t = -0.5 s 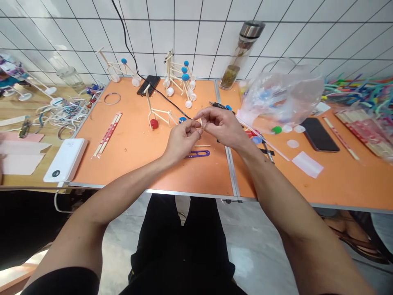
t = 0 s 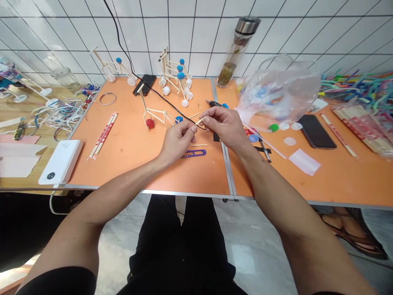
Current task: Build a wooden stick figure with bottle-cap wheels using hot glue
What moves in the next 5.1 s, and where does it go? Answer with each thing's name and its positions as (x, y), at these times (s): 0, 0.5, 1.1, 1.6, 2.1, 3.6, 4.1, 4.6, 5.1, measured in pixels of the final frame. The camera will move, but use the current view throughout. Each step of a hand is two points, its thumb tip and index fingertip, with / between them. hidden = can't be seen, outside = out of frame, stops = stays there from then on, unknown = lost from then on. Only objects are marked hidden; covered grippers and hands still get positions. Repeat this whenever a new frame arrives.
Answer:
black hot glue gun: (216, 106) (216, 106) (216, 106) (216, 106) (217, 106) (211, 72) (218, 64) (219, 88) (221, 88)
short wooden stick: (199, 122) (196, 126) (199, 135) (203, 138) (206, 142) (208, 146) (207, 143) (202, 136) (192, 125)
left hand: (197, 125)/(195, 134) (199, 126)/(193, 134) (204, 134)/(198, 139) (207, 140)/(201, 143) (207, 144)/(204, 146) (206, 152)/(217, 143) (209, 149)/(215, 141) (207, 141)/(209, 133) (194, 130)/(191, 129)
right hand: (197, 119)/(201, 122) (191, 125)/(197, 127) (194, 133)/(202, 136) (229, 104)/(232, 109) (216, 120)/(221, 115) (205, 96)/(220, 92) (194, 88)/(205, 79) (212, 98)/(213, 100) (211, 101)/(215, 107)

